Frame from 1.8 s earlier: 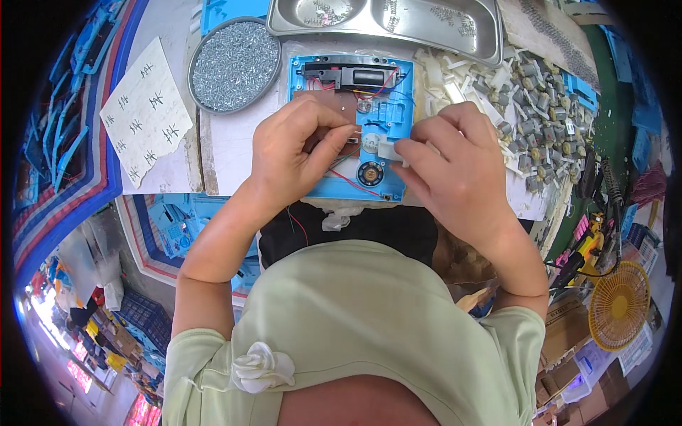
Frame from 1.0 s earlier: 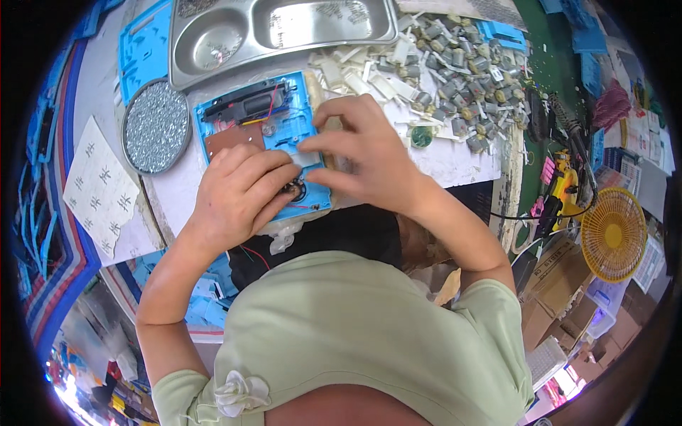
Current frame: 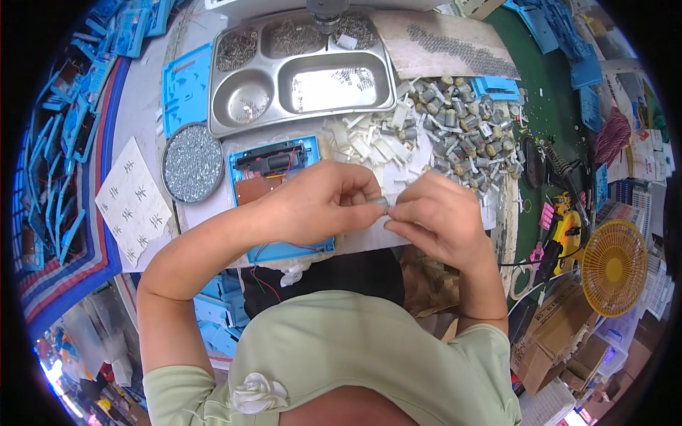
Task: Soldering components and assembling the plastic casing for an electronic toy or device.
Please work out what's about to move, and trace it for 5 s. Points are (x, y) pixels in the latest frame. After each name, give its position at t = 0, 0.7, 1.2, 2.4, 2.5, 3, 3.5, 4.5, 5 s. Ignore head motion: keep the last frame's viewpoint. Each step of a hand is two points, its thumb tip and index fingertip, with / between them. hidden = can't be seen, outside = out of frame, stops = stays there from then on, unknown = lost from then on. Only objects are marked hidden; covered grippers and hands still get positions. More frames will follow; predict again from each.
small grey motor with white arm: (382, 203) (441, 208) (443, 182) (356, 220) (353, 218) (348, 228) (343, 247) (333, 178) (323, 177)
red and blue wire pair: hidden hidden hidden (255, 175) (255, 175) (255, 175) (262, 179) (275, 185) (268, 186)
left hand: (374, 216)/(368, 214) (425, 52)/(412, 47) (428, 34)/(422, 30) (335, 242)/(328, 219) (336, 242)/(329, 219) (326, 237)/(322, 232) (316, 248)/(314, 242) (281, 222)/(286, 205) (270, 218)/(270, 204)
right hand: (389, 225)/(399, 212) (449, 221)/(444, 183) (444, 201)/(447, 172) (355, 237)/(344, 197) (351, 235)/(343, 196) (349, 238)/(343, 217) (343, 254)/(340, 241) (330, 189)/(335, 166) (324, 186)/(323, 168)

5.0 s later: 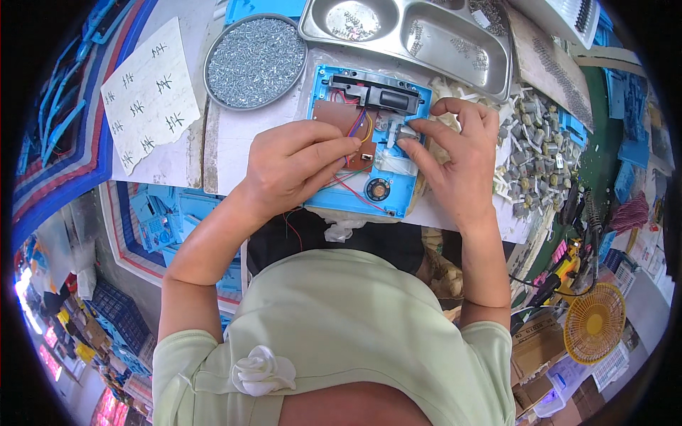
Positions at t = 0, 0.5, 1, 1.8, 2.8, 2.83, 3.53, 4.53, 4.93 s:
black-handled soldering iron: (594, 234) (594, 234) (594, 234) (594, 234) (594, 234) (594, 234) (591, 266) (467, 200) (459, 202)
thin yellow wires: (369, 128) (360, 128) (382, 113) (404, 119) (404, 125) (405, 126) hidden (409, 130) (410, 131)
red and blue wire pair: (357, 120) (359, 118) (333, 107) hidden hidden hidden hidden hidden hidden
left hand: (340, 157)/(355, 142) (342, 148)/(351, 135) (326, 99)/(332, 78) (389, 123)/(391, 120) (391, 132)/(392, 125) (392, 131)/(392, 125) (391, 133)/(394, 124) stops
right hand: (410, 144)/(420, 126) (375, 134)/(375, 121) (399, 124)/(403, 115) (417, 146)/(422, 131) (421, 139)/(431, 137) (447, 152)/(455, 148) (595, 288)/(593, 276) (455, 215)/(466, 194) (444, 221)/(456, 201)

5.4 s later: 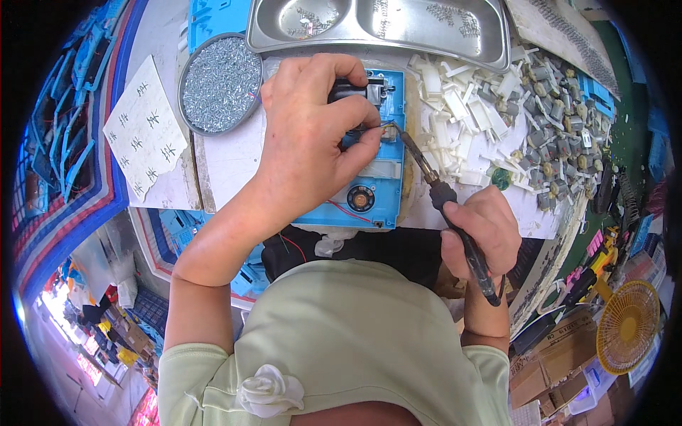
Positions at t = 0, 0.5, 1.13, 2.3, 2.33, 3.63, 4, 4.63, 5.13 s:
black-handled soldering iron: (449, 207) (449, 208) (451, 211) (458, 229) (458, 228) (448, 224) (448, 222) (454, 227) (460, 227)
left hand: (362, 134)/(363, 124) (362, 133)/(362, 124) (361, 135)/(362, 123) (362, 144)/(366, 135) stops
right hand: (441, 224)/(448, 204) (442, 225)/(449, 205) (444, 222)/(449, 202) (448, 235)/(456, 214) (447, 235)/(456, 214) (442, 233)/(449, 213) (442, 232)/(448, 213) (447, 235)/(454, 214) (450, 234)/(459, 215)

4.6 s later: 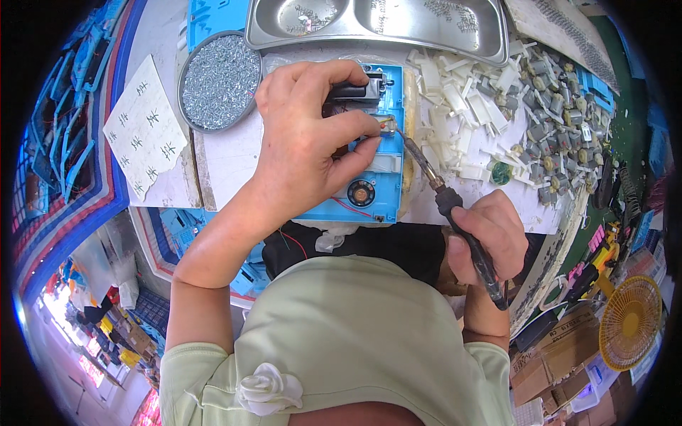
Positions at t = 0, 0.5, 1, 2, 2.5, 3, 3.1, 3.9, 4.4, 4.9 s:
black-handled soldering iron: (455, 215) (458, 215) (465, 211) (381, 71) (390, 105) (436, 188) (430, 188) (426, 180) (423, 170) (424, 167)
thin yellow wires: (384, 130) (382, 130) (362, 122) stops
red and blue wire pair: hidden hidden hidden (340, 103) (357, 104) (348, 103) stops
left hand: (358, 141)/(365, 130) (360, 141)/(366, 130) (323, 132)/(320, 100) (334, 114)/(336, 106) (335, 119)/(328, 114) (332, 116)/(322, 113) (331, 115)/(322, 113) stops
right hand: (448, 229)/(455, 207) (451, 228)/(460, 208) (459, 228)/(469, 206) (350, 105)/(345, 34) (372, 121)/(372, 65) (420, 196)/(440, 175) (416, 195)/(433, 174) (414, 186)/(416, 170) (413, 177)/(417, 154) (412, 173)/(419, 147)

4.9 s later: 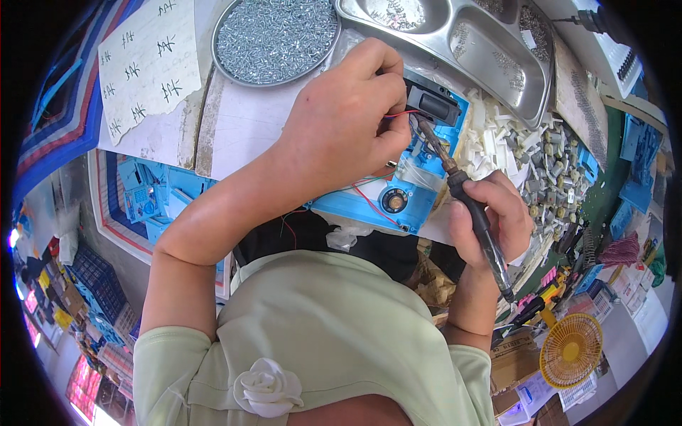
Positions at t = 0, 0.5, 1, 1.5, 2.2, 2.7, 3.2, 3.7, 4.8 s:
black-handled soldering iron: (467, 196) (469, 199) (474, 213) (481, 220) (488, 193) (475, 255) (464, 249) (471, 257) (482, 259)
red and blue wire pair: (405, 112) (406, 111) (403, 110) (396, 111) (386, 104) stops
left hand: (394, 113)/(387, 111) (394, 111)/(389, 107) (391, 113)/(387, 108) (390, 113)/(385, 107) (400, 171)/(404, 158) (383, 181)/(392, 178) (386, 184)/(393, 179) (384, 184)/(392, 180) (374, 188)/(398, 186)
right hand: (450, 196)/(472, 180) (450, 202)/(477, 183) (459, 216)/(483, 201) (465, 225)/(491, 210) (461, 204)/(503, 185) (464, 258)/(476, 245) (453, 251)/(462, 238) (460, 263)/(474, 246) (472, 265)/(488, 248)

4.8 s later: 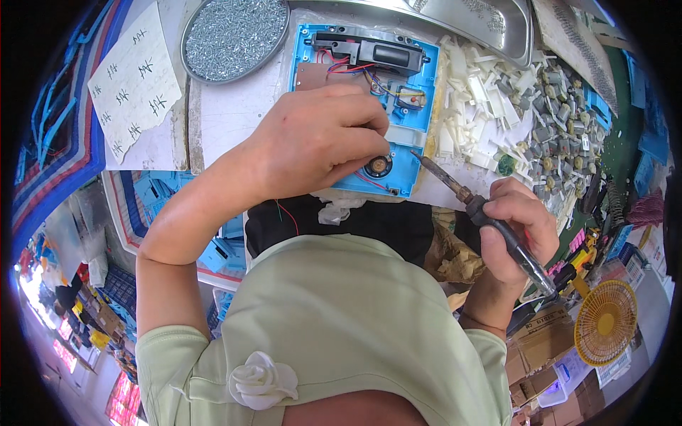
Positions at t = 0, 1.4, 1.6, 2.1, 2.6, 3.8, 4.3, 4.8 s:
black-handled soldering iron: (488, 218) (485, 217) (486, 219) (479, 220) (462, 211) (613, 272) (619, 224) (619, 224)
left hand: (358, 157)/(379, 149) (370, 157)/(383, 145) (365, 153)/(377, 143) (366, 155)/(380, 146) (366, 155)/(380, 146) (350, 147)/(362, 137) (337, 136)/(368, 124) (370, 124)/(401, 103)
right hand: (478, 227)/(492, 204) (468, 227)/(481, 203) (471, 229)/(485, 204) (460, 226)/(473, 205) (450, 217)/(459, 198) (615, 238)/(614, 237) (505, 161)/(513, 150) (421, 104)/(443, 111)

